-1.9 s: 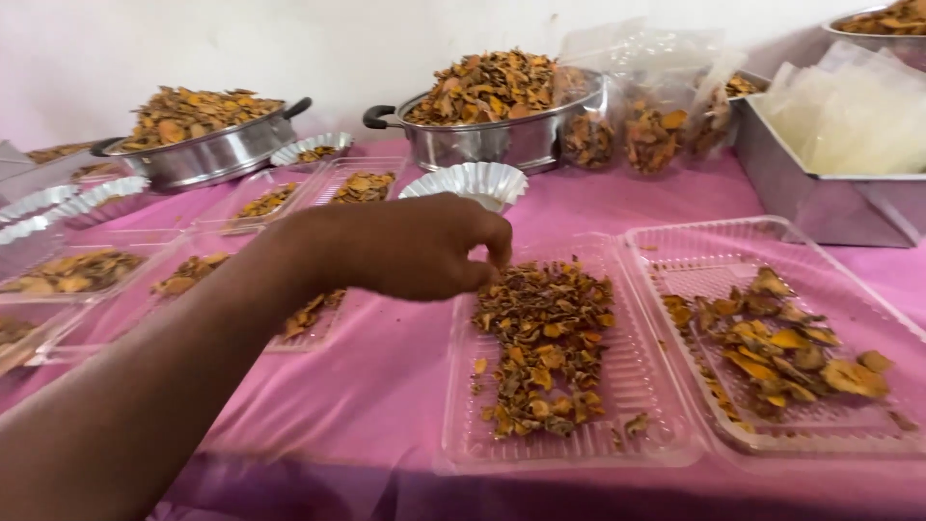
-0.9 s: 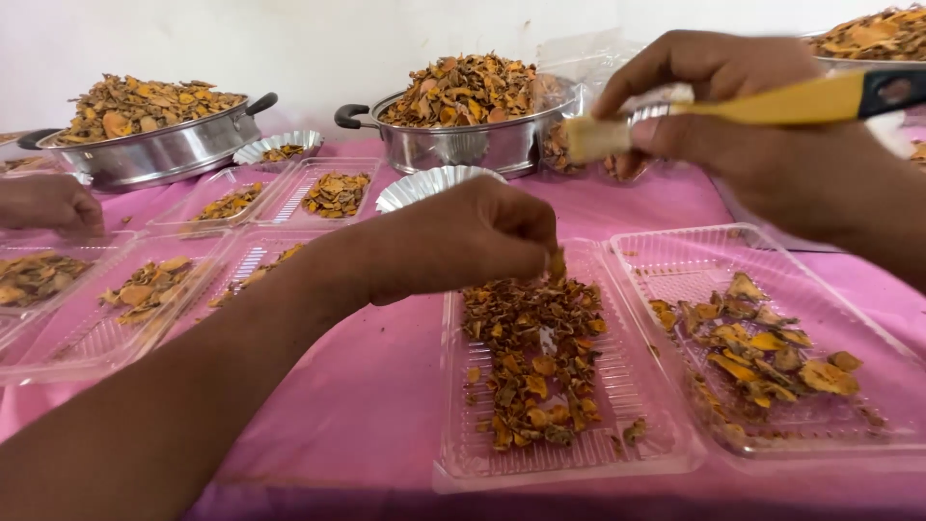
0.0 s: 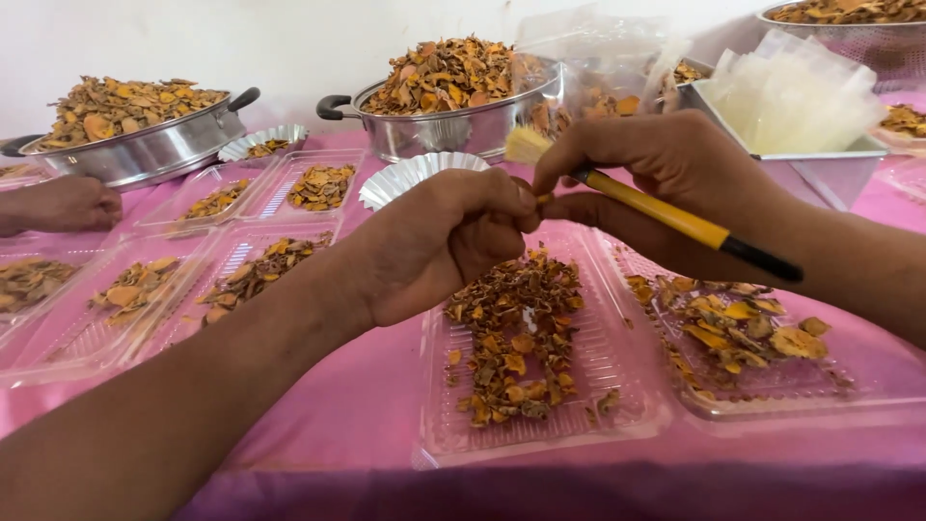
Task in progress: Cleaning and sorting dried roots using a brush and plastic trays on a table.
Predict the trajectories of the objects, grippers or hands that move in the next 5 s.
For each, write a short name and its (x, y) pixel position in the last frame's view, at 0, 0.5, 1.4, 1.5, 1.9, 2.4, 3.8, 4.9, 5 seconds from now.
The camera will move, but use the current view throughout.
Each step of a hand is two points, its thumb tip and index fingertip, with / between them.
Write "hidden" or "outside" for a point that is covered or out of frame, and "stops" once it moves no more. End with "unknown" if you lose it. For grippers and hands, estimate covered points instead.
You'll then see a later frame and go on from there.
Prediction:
yellow-handled brush: (654, 207) (692, 168) (762, 84) (763, 90) (689, 176) (699, 190) (680, 210) (743, 158) (763, 116)
dried root slice: hidden hidden hidden hidden hidden (557, 220) (551, 216) (527, 183) (545, 190)
left hand: (533, 199)/(514, 215) (534, 192)/(531, 215) (628, 200)/(617, 231) (579, 212)/(570, 234) (532, 350)/(509, 350) (552, 221)/(500, 244) (545, 202)/(541, 226) (524, 190)/(495, 206) (541, 197)/(514, 214)
right hand: (542, 205)/(533, 195) (571, 161)/(559, 148) (624, 94)/(623, 122) (621, 103)/(616, 123) (584, 183)/(582, 199) (561, 224)/(558, 230) (558, 221)/(556, 206) (592, 194)/(594, 194) (618, 159)/(623, 161)

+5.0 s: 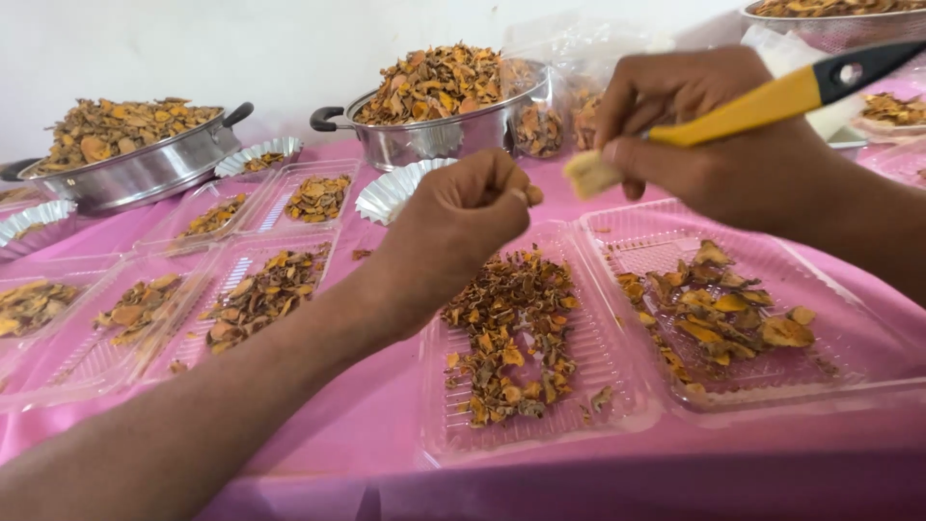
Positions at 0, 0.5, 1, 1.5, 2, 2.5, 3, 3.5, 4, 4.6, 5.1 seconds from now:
yellow-handled brush: (738, 114) (716, 114) (679, 177) (668, 196) (673, 215) (722, 144) (726, 140) (682, 193) (727, 124) (698, 161) (647, 196)
left hand: (528, 201)/(502, 218) (551, 234)/(536, 248) (521, 263)/(505, 277) (518, 268)/(502, 282) (527, 193)/(529, 220) (515, 194)/(513, 198) (519, 185)/(510, 192) (544, 194)/(525, 223) (528, 190)/(498, 215) (496, 311)/(480, 299) (522, 353)/(492, 364)
right hand: (602, 161)/(606, 162) (608, 118)/(601, 122) (580, 188)/(564, 194) (571, 217)/(557, 223) (552, 205)/(554, 206) (580, 156)/(576, 120) (585, 177)/(588, 175) (555, 191)/(565, 207) (584, 157)/(592, 163) (573, 175)/(587, 151) (564, 202)/(562, 205)

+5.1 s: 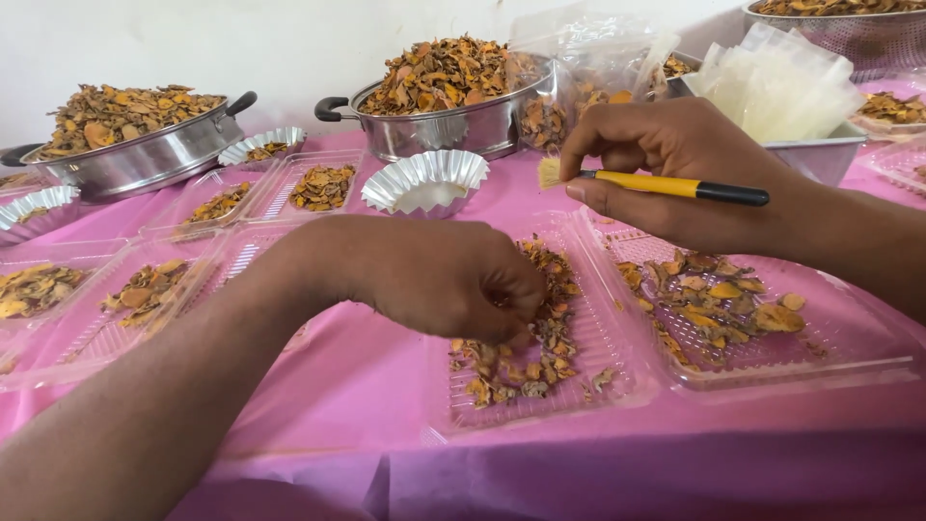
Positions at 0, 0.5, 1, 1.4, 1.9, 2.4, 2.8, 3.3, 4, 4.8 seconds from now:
yellow-handled brush: (651, 184) (658, 172) (684, 148) (703, 134) (693, 158) (640, 200) (669, 175) (686, 154) (704, 113) (636, 193)
dried root slice: hidden (554, 192) (537, 186) (520, 172) (515, 160) (543, 188) (554, 179) (528, 172) (612, 195) hidden
left hand: (527, 335)/(498, 345) (550, 178)/(535, 208) (538, 188)/(504, 202) (517, 175)/(500, 171) (513, 160)/(491, 164) (547, 180)/(535, 193) (549, 190)/(523, 212) (529, 181)/(504, 195) (602, 212)/(603, 227) (528, 277)/(504, 279)
right hand: (570, 189)/(568, 193) (558, 196)/(559, 204) (578, 144)/(579, 118) (584, 145)/(588, 128) (582, 185)/(583, 194) (552, 208)/(564, 212) (558, 185)/(569, 206) (573, 163)/(571, 136) (617, 130)/(605, 123) (574, 207)/(553, 202)

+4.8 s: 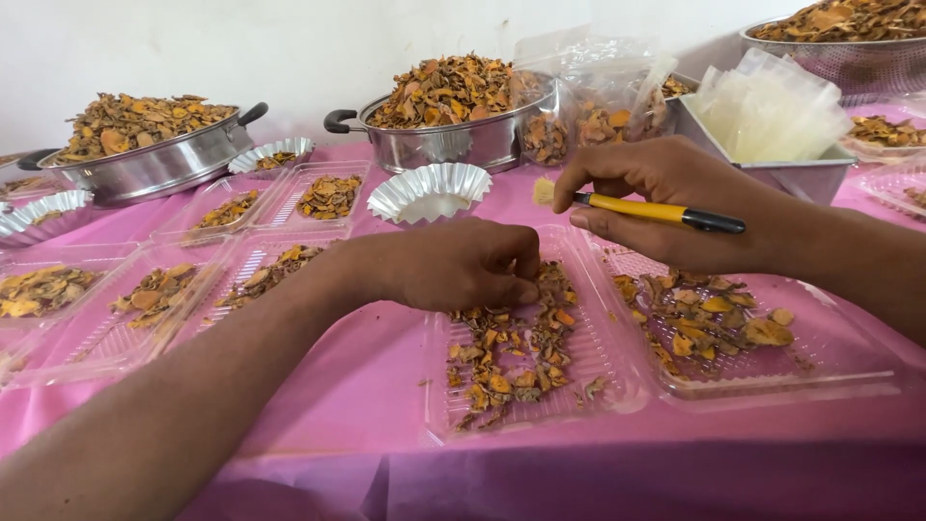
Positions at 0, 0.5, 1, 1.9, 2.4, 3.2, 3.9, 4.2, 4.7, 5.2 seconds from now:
yellow-handled brush: (637, 208) (641, 205) (630, 218) (608, 246) (614, 224) (627, 200) (641, 180) (637, 184) (679, 136) (691, 124)
clear plastic tray of small root bits: (530, 331) (530, 331) (530, 331) (530, 331) (508, 310) (499, 308) stops
dried root slice: hidden hidden hidden hidden hidden (553, 224) (559, 220) (563, 220) (525, 188) (513, 179)
left hand: (532, 287)/(508, 289) (556, 276)/(532, 273) (548, 253)/(540, 254) (555, 276)/(536, 290) (551, 257)/(537, 270) (548, 228)/(535, 230) (547, 226)/(534, 238) (560, 214)/(526, 239) (527, 179)/(501, 208) (514, 176)/(495, 207)
right hand: (577, 221)/(557, 215) (579, 210)/(556, 229) (576, 230)/(555, 239) (558, 299)/(554, 280) (557, 245)/(554, 260) (554, 215)/(560, 240) (567, 209)/(562, 228) (563, 205)/(564, 226) (595, 123)/(605, 135) (611, 128)/(620, 139)

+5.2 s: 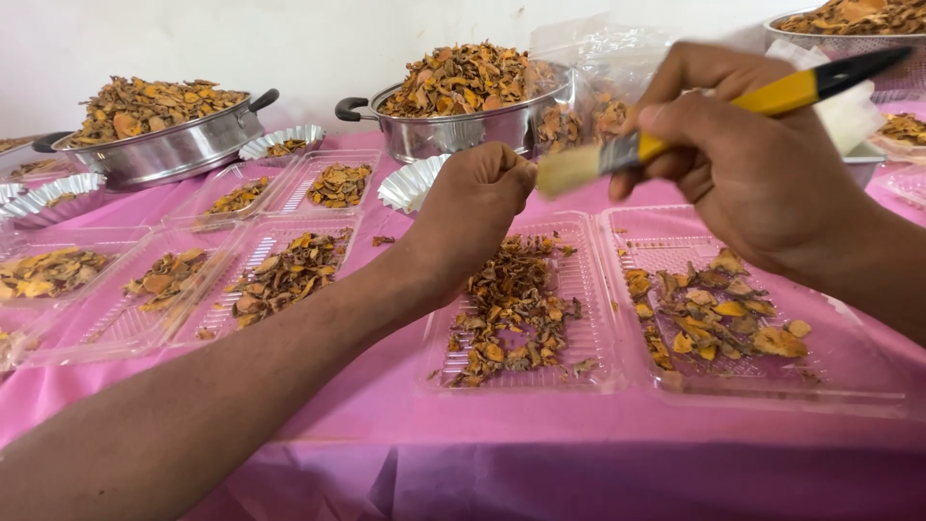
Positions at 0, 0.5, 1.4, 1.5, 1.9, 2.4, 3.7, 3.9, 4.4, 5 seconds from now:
yellow-handled brush: (723, 114) (701, 140) (656, 177) (654, 177) (700, 166) (734, 114) (693, 137) (683, 143) (673, 161) (659, 174)
dried root slice: (532, 169) (536, 173) (571, 198) (571, 200) (529, 162) (556, 154) hidden hidden hidden hidden
left hand: (533, 167)/(514, 198) (538, 166)/(517, 199) (574, 195)/(543, 216) (571, 199)/(530, 215) (536, 173)/(495, 182) (551, 176)/(538, 186) (577, 221)/(579, 223) (579, 264)/(549, 252) (540, 246)/(530, 261) (566, 232)/(529, 230)
right hand: (638, 118)/(647, 129) (628, 127)/(626, 156) (571, 188)/(580, 201) (570, 187)/(579, 196) (614, 186)/(590, 177) (636, 132)/(619, 131) (630, 144)/(611, 130) (623, 152)/(603, 136) (613, 168)/(593, 160) (600, 179)/(578, 188)

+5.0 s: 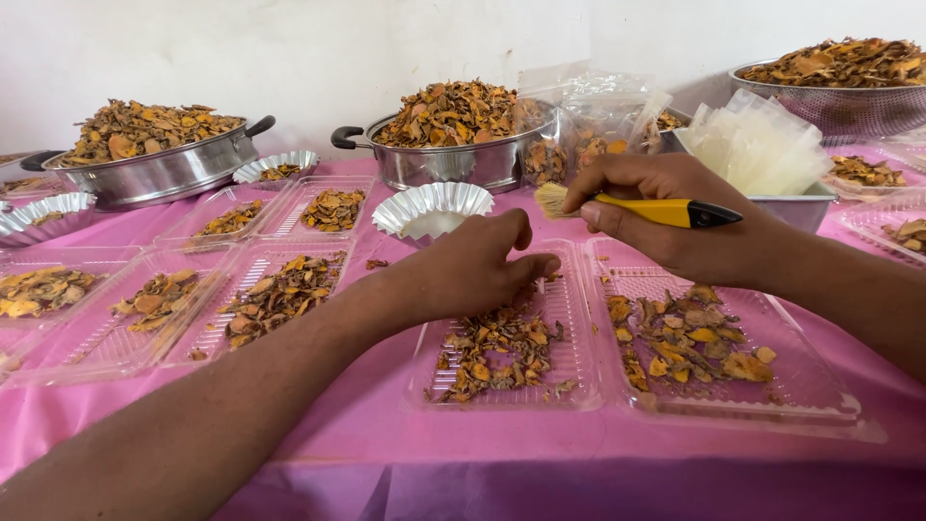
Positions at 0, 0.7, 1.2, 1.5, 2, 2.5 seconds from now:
yellow-handled brush: (639, 208) (641, 208) (633, 212) (636, 210) (637, 207) (757, 125)
left hand: (555, 259)/(519, 257) (506, 280)/(517, 270) (509, 283)/(517, 276) (509, 285)/(518, 277) (511, 280)/(512, 278) (525, 278)/(524, 272)
right hand: (587, 211)/(566, 219) (587, 208)/(567, 217) (583, 227)/(563, 222) (583, 222)/(564, 221) (586, 210)/(565, 218) (630, 165)/(595, 167)

